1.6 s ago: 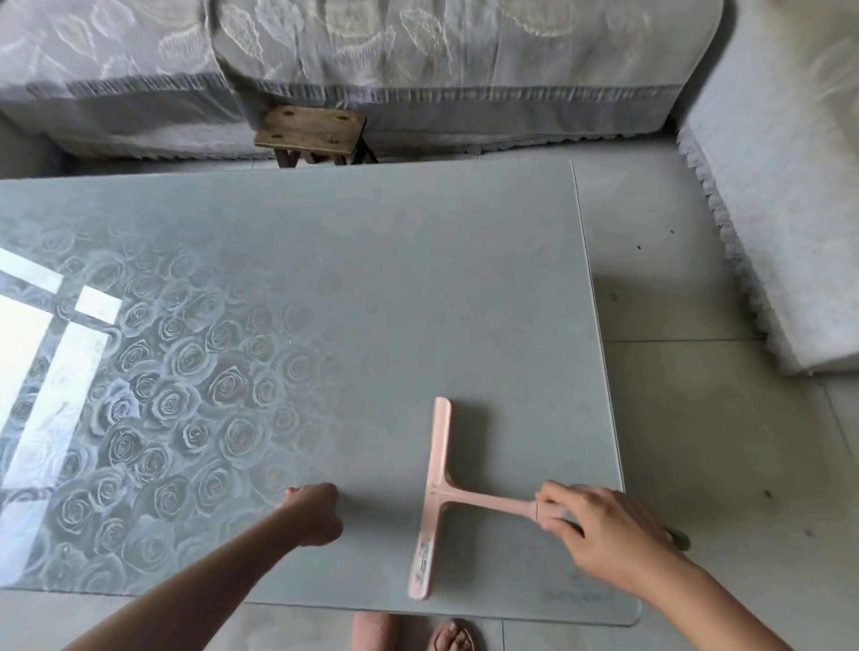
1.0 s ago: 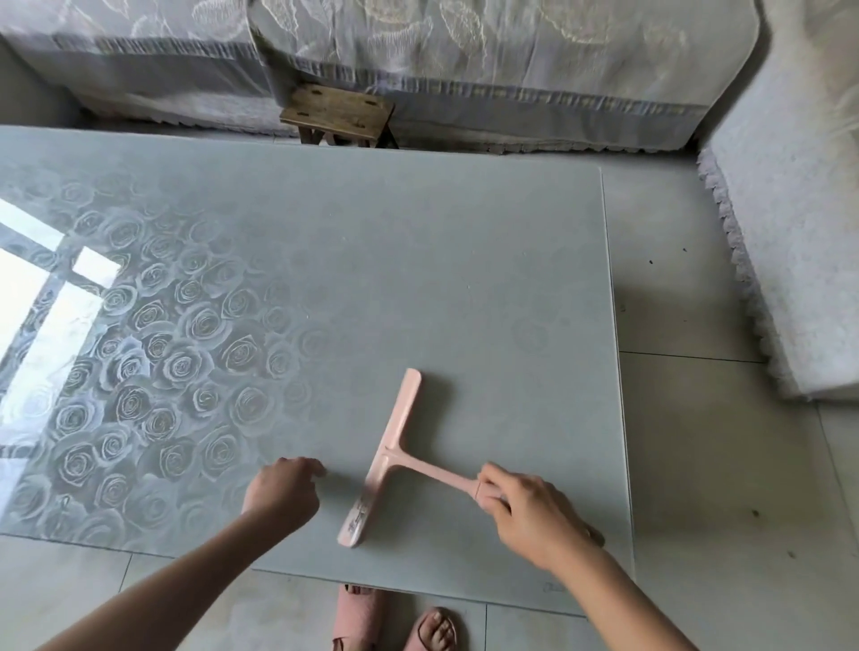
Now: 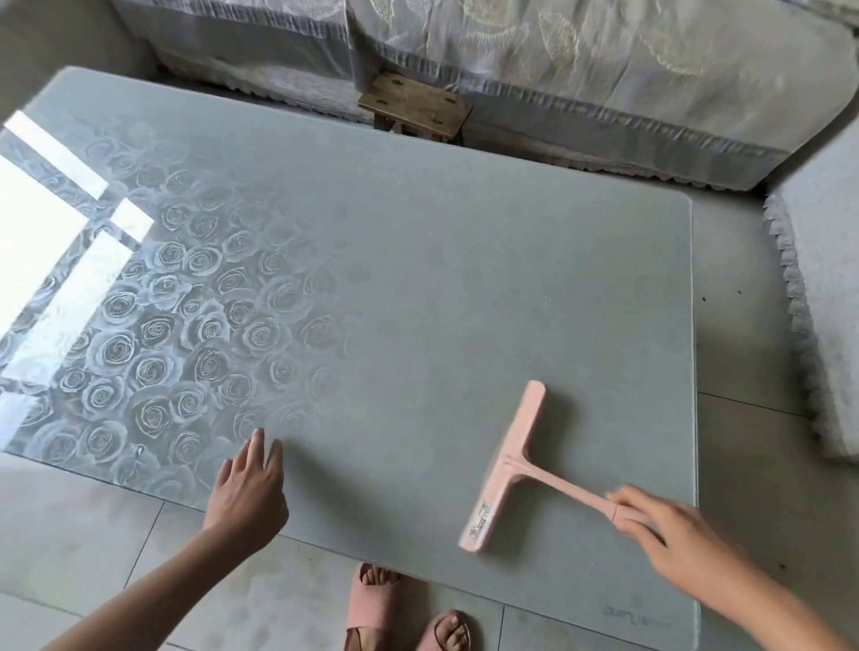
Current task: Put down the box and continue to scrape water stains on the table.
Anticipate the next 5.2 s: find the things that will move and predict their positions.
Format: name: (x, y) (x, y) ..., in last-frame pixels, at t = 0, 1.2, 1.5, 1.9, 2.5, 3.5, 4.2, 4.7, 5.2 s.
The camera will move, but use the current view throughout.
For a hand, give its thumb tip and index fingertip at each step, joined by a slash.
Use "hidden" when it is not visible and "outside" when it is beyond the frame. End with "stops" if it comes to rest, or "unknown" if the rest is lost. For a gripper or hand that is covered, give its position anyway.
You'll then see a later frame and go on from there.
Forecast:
pink squeegee: (550, 481) (381, 408) (258, 401) (361, 399) (604, 433) (662, 363) (631, 324) (517, 307) (488, 305)
left hand: (273, 481)/(274, 431) (184, 478)/(185, 429) (160, 481)/(171, 431) (177, 481)/(190, 424) (392, 437)/(388, 389) (502, 431)/(477, 398) (495, 426)/(481, 398) (442, 422)/(426, 391) (418, 457)/(376, 443)
right hand: (616, 521)/(611, 508) (424, 418)/(423, 407) (293, 411)/(299, 410) (402, 411)/(391, 395) (664, 477)/(642, 449) (721, 382)/(687, 355) (685, 330)/(649, 311) (555, 311)/(523, 297) (535, 305)/(498, 293)

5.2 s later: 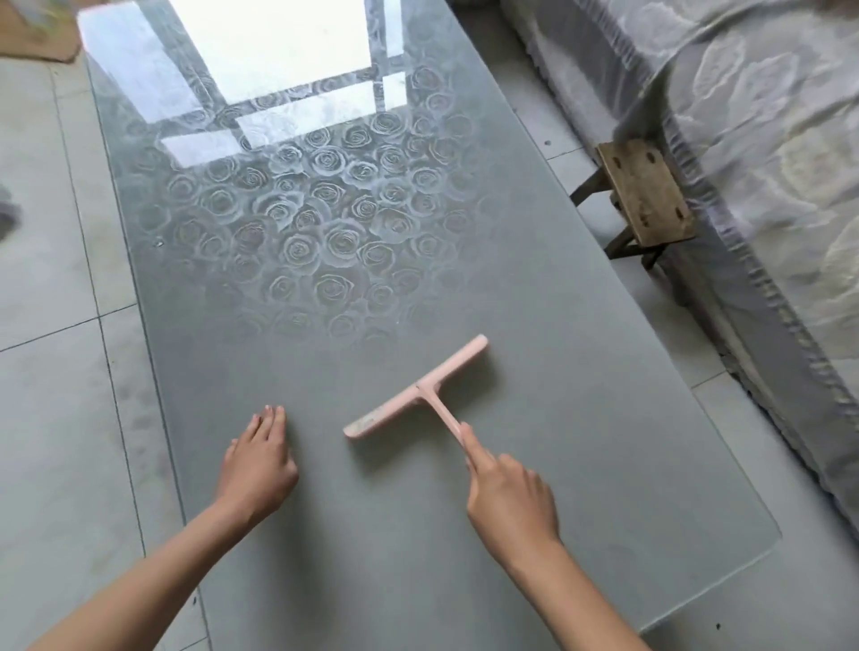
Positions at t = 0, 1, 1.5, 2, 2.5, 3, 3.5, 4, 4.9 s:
pink squeegee: (443, 411) (438, 423) (374, 331) (294, 293) (286, 296) (275, 312) (257, 310) (239, 429) (149, 291)
left hand: (281, 449)/(274, 404) (233, 434)/(214, 389) (256, 440)/(160, 409) (254, 433)/(150, 405) (255, 428)/(148, 406) (254, 425)/(146, 404) (253, 429)/(146, 406) (207, 505)/(192, 497) (215, 496)/(197, 474)
right hand: (475, 456)/(463, 411) (466, 461)/(448, 415) (410, 359)/(388, 331) (319, 306)/(307, 292) (312, 317)/(301, 296) (296, 335)/(286, 313) (271, 339)/(266, 316) (259, 471)/(260, 421) (164, 316)/(168, 310)

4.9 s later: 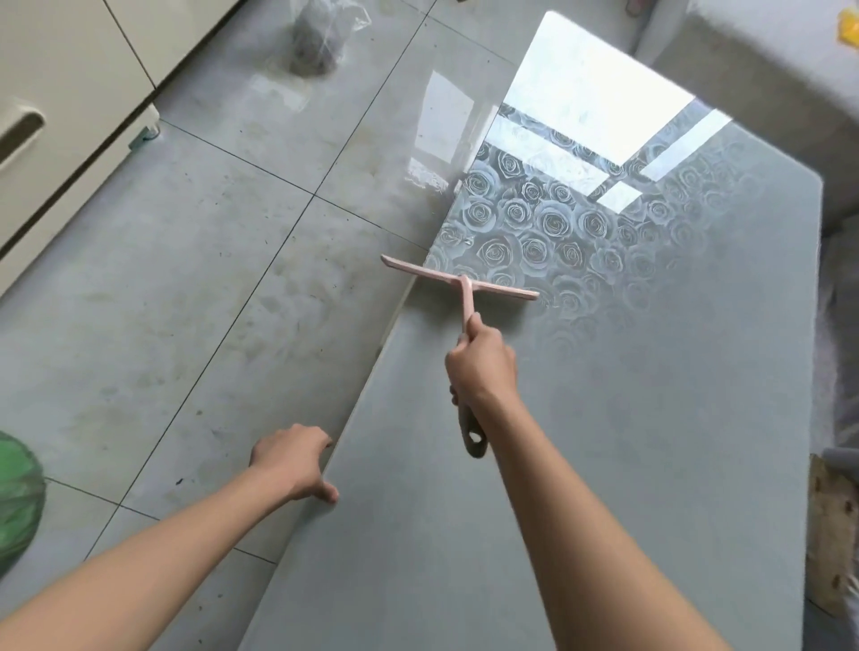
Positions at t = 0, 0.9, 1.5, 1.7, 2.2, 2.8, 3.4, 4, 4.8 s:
pink squeegee: (468, 307) (529, 380) outside outside outside outside outside outside outside
left hand: (340, 494)/(329, 445) (343, 489)/(329, 381) (520, 608)/(535, 519) outside/(600, 614) outside outside outside/(604, 640) (586, 638)/(603, 580) (562, 585)/(578, 532)
right hand: (466, 342)/(459, 328) (531, 417)/(516, 383) outside outside outside outside outside outside outside

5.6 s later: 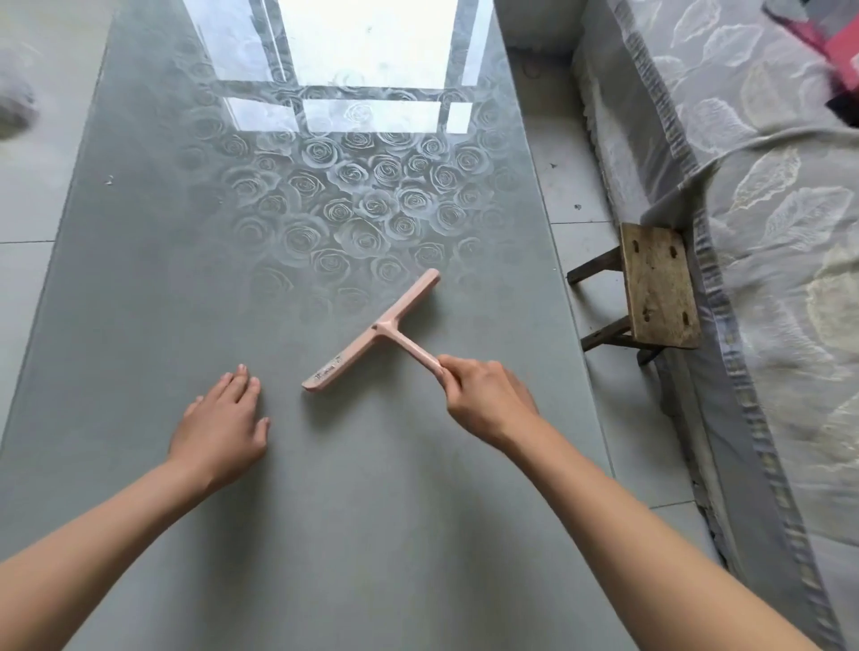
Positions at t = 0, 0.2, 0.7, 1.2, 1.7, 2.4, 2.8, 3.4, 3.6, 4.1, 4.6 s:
pink squeegee: (413, 349) (496, 371) (367, 302) (329, 284) (508, 532) (380, 528) (258, 361) (230, 334) (309, 341) (300, 261) (279, 254)
left hand: (265, 412)/(254, 370) (251, 409)/(257, 370) (236, 410)/(264, 366) (239, 411)/(264, 364) (232, 425)/(250, 373) (155, 495)/(152, 440) (125, 485)/(148, 429) (130, 462)/(155, 433) (136, 431)/(149, 414) (243, 370)/(140, 332) (254, 364)/(135, 338)
right hand: (438, 369)/(437, 376) (535, 402)/(514, 377) (398, 315)/(393, 319) (351, 300)/(359, 314) (557, 583)/(535, 530) (414, 577)/(401, 518) (272, 394)/(275, 367) (241, 360)/(227, 336) (338, 385)/(306, 350) (329, 295)/(304, 265) (331, 286)/(286, 252)

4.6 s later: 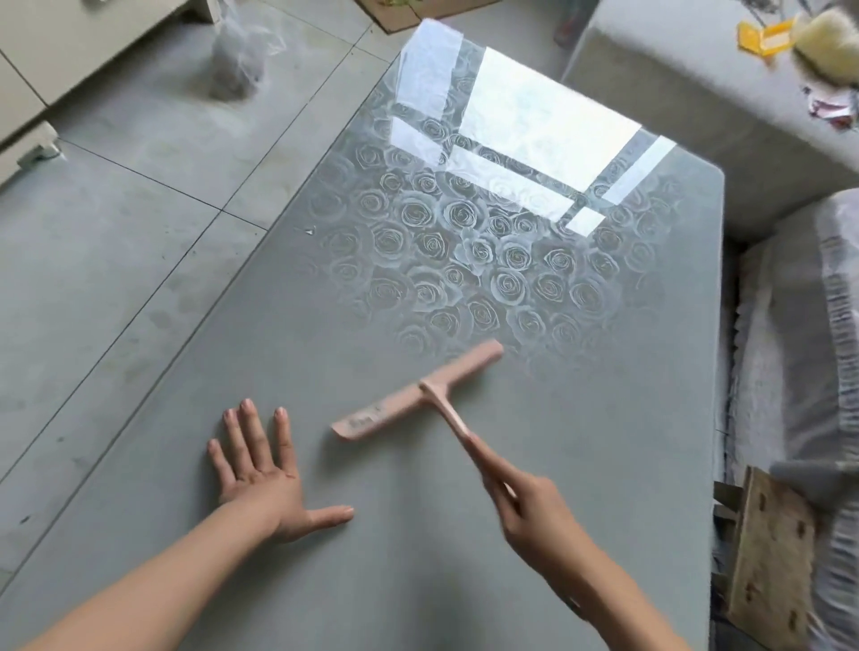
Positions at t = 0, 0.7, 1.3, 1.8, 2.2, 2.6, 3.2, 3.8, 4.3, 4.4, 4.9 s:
pink squeegee: (450, 415) (392, 337) (419, 558) (309, 405) (263, 418) (221, 445) (159, 440) (70, 559) outside outside outside
left hand: (359, 502)/(261, 411) (356, 500)/(262, 411) (302, 558)/(258, 405) (155, 555)/(50, 442) (155, 555)/(71, 458) (152, 550)/(61, 456) (147, 552)/(28, 484) outside outside outside outside
right hand: (485, 475)/(463, 427) (417, 381)/(391, 331) outside/(455, 591) (328, 455)/(304, 395) (278, 480)/(267, 413) (215, 532)/(220, 467) (164, 508)/(165, 484) (84, 602)/(69, 632) outside outside outside

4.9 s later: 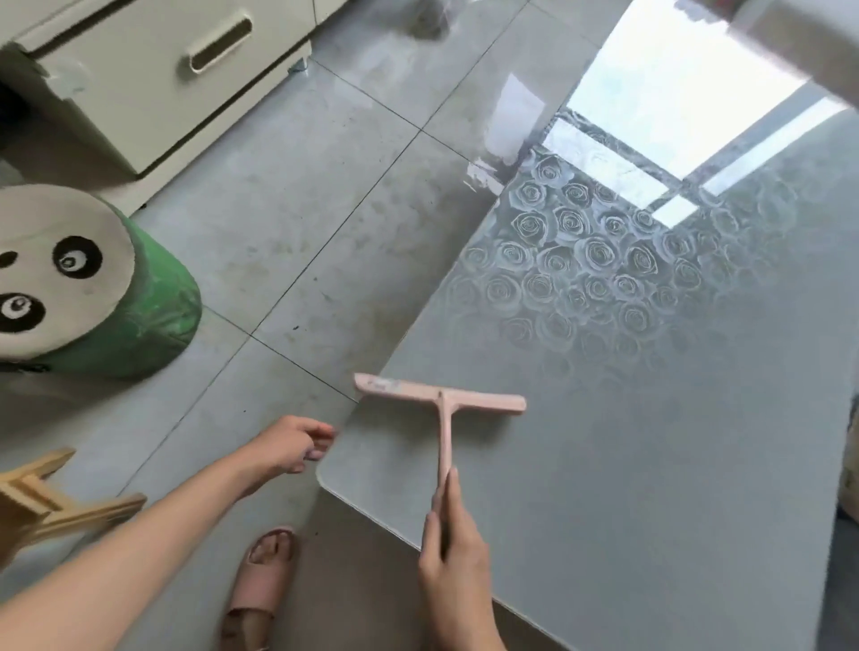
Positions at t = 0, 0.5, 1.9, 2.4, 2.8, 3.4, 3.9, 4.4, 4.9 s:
pink squeegee: (446, 435) (414, 466) (483, 315) (527, 250) (550, 160) (570, 128) (665, 190) (725, 323) outside
left hand: (294, 450)/(332, 438) (313, 429)/(348, 428) (394, 352)/(412, 346) (426, 301)/(446, 308) (464, 253)/(484, 254) (469, 189)/(487, 201) (520, 160)/(530, 170) (577, 227)/(586, 220) (647, 299)/(651, 260)
right hand: (430, 514)/(459, 462) (394, 534)/(422, 489) (469, 354)/(488, 322) (522, 278)/(533, 258) (543, 184)/(549, 177) (563, 143)/(572, 141) (642, 199)/(644, 218) (702, 346)/(709, 357) outside

